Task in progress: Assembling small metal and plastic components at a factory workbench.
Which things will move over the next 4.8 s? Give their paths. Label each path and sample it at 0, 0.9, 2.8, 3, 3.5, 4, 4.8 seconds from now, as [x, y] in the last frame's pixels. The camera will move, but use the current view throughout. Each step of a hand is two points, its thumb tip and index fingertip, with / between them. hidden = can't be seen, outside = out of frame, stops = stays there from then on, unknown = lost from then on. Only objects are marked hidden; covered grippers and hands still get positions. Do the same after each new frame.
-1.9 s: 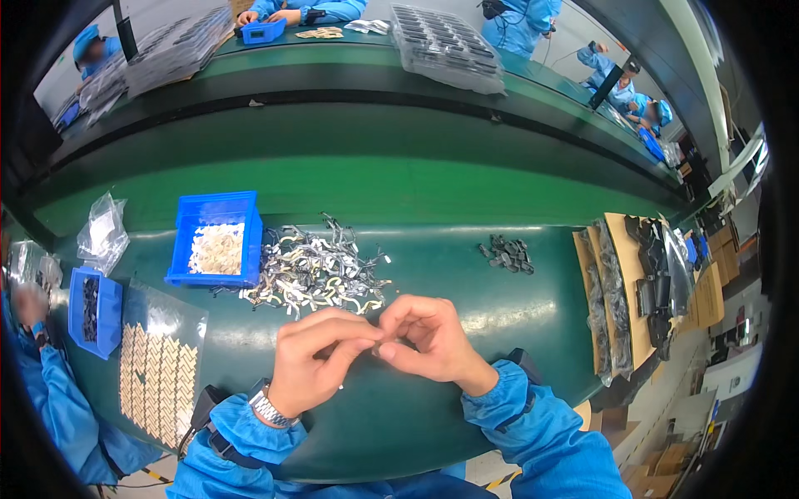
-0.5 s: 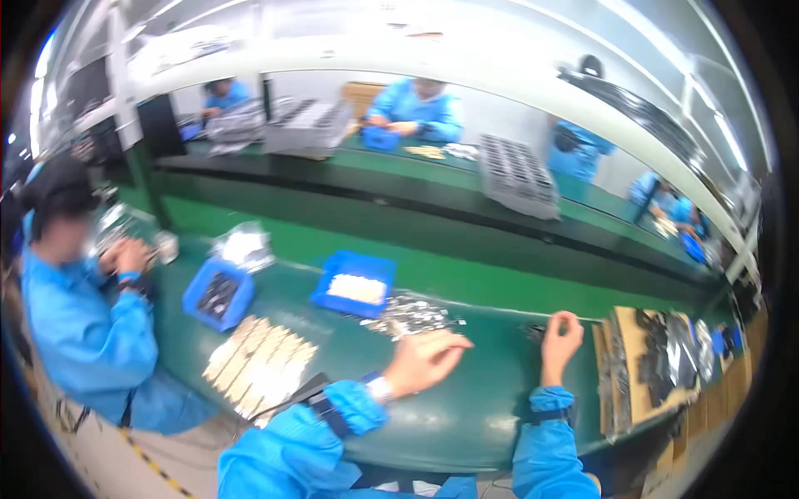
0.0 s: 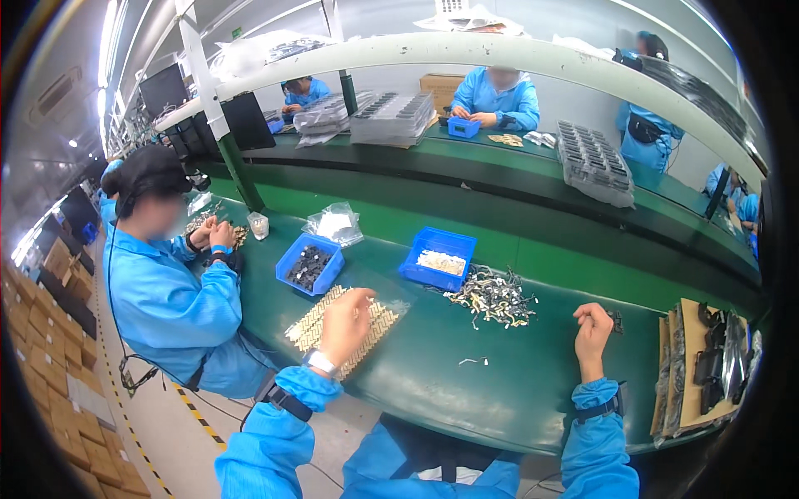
left hand: [367, 306]/[373, 298] [345, 304]/[345, 294] [339, 307]/[338, 294] stops
right hand: [593, 316]/[583, 314] [578, 331]/[567, 332] [574, 335]/[563, 337] stops

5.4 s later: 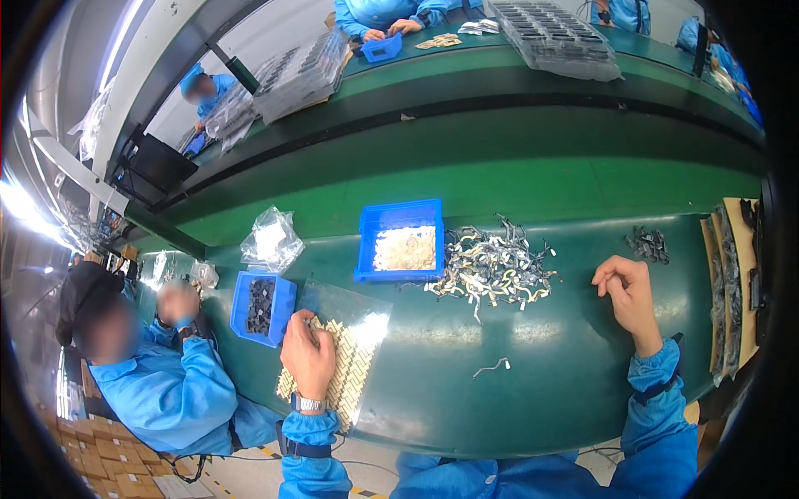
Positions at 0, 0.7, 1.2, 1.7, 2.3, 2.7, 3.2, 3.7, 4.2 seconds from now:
left hand: [316, 333]/[310, 318] [317, 334]/[311, 319] [317, 333]/[311, 318] [317, 331]/[309, 316] [317, 333]/[310, 317] [317, 333]/[310, 319] [317, 332]/[308, 315] [315, 331]/[312, 320] [309, 316]/[307, 315]

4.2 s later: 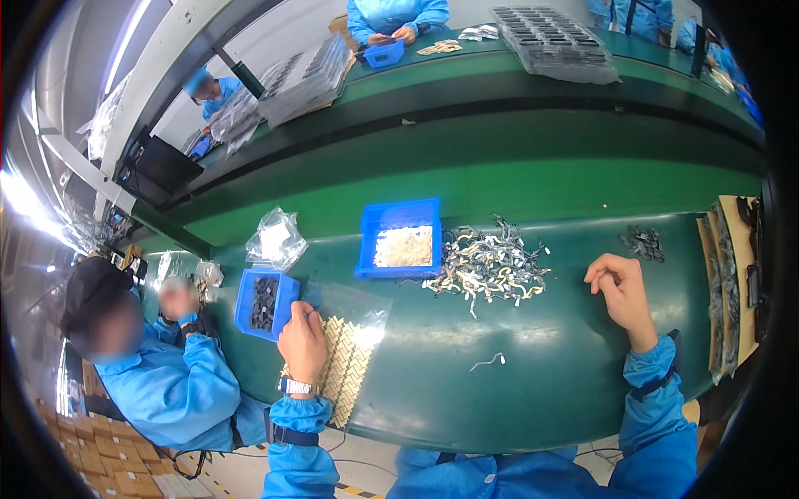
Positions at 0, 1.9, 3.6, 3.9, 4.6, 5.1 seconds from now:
clear plastic sheet of tan adhesive strips: [336, 356] [336, 356] [336, 356] [334, 348] [340, 370] [342, 386]
left hand: [312, 314]/[310, 312] [311, 312]/[311, 313] [336, 276]/[341, 269] [367, 378]/[335, 336] [373, 443]/[351, 377] [328, 442]/[336, 413]
right hand: [603, 274]/[590, 280] [602, 277]/[588, 281] [591, 280]/[579, 280] [601, 265]/[589, 273] [425, 377]/[420, 367] [432, 334]/[417, 343]

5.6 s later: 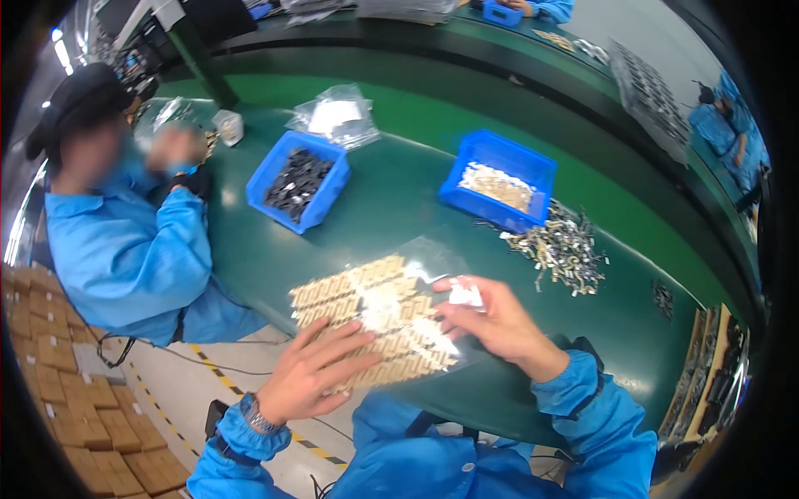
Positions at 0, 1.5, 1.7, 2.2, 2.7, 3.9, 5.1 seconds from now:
clear plastic sheet of tan adhesive strips: [381, 318] [360, 285] [356, 282] [352, 288] [344, 278] [339, 270] [339, 270]
left hand: [343, 389]/[376, 358] [324, 360]/[324, 347] [323, 361]/[325, 344] [317, 362]/[320, 348] [304, 355]/[300, 352] [582, 290]/[579, 286] [568, 297]/[570, 293]
right hand: [444, 310]/[435, 287] [424, 273]/[421, 248] [417, 266]/[415, 241] [413, 278]/[409, 249] [409, 266]/[407, 236] [586, 296]/[588, 284] [578, 304]/[586, 292]

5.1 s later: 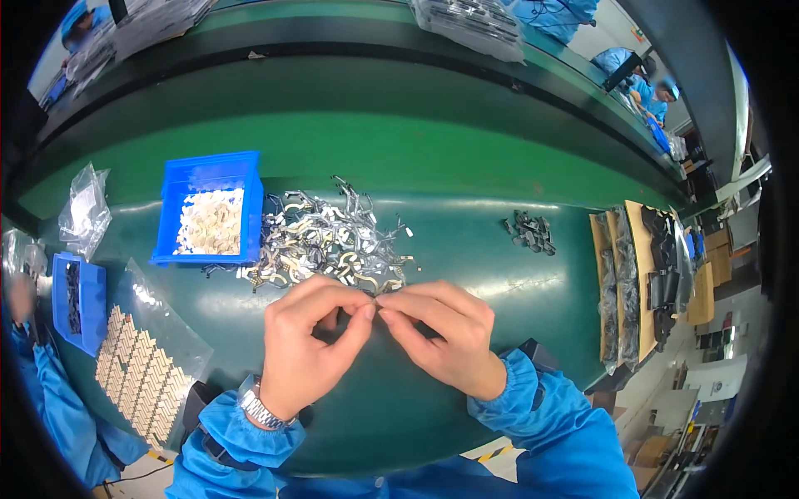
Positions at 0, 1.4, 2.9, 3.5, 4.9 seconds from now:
small black component with tan strip: hidden hidden [389, 292] [386, 301] [406, 320]
left hand: [366, 310]/[365, 305] [365, 294]/[354, 284] [359, 322]/[375, 303] [355, 306]/[369, 296] [397, 331]/[394, 315]
right hand: [387, 311]/[385, 298] [224, 233]/[220, 224] [397, 303]/[394, 306] [392, 310]/[392, 306] [400, 319]/[406, 313]

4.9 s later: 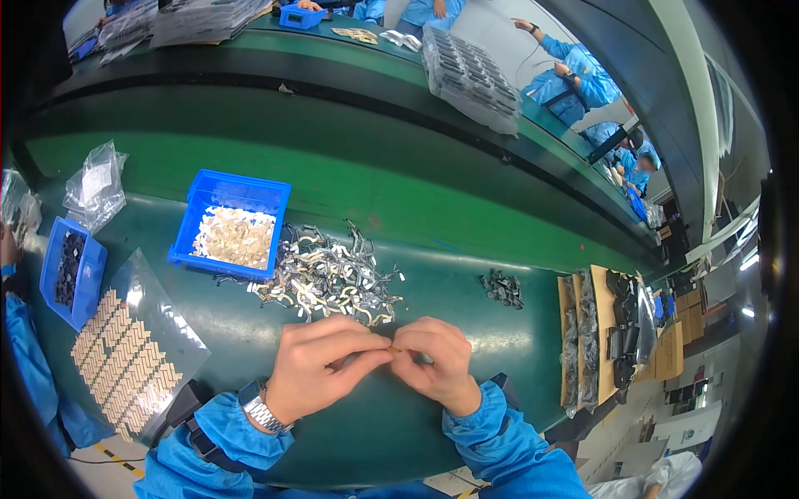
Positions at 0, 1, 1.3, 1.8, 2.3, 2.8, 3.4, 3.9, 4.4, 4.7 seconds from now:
small black component with tan strip: [393, 348] [394, 347] [394, 349] [393, 349] [392, 349] [391, 348] [379, 350] [372, 340] hidden hidden
left hand: [385, 356]/[385, 341] [382, 354]/[379, 346] [382, 355]/[378, 347] [382, 355]/[380, 348] [383, 354]/[378, 350] [379, 351]/[377, 348] [369, 350]/[365, 344] [368, 349]/[362, 345] [340, 315]/[334, 312] [253, 218]/[246, 218]
right hand: [387, 348]/[394, 342] [387, 345]/[397, 344] [387, 346]/[397, 344] [387, 346]/[396, 345] [388, 345]/[397, 344] [388, 345]/[395, 342] [379, 346]/[389, 341] [373, 346]/[381, 340] [390, 305]/[396, 300] [384, 301]/[390, 298]

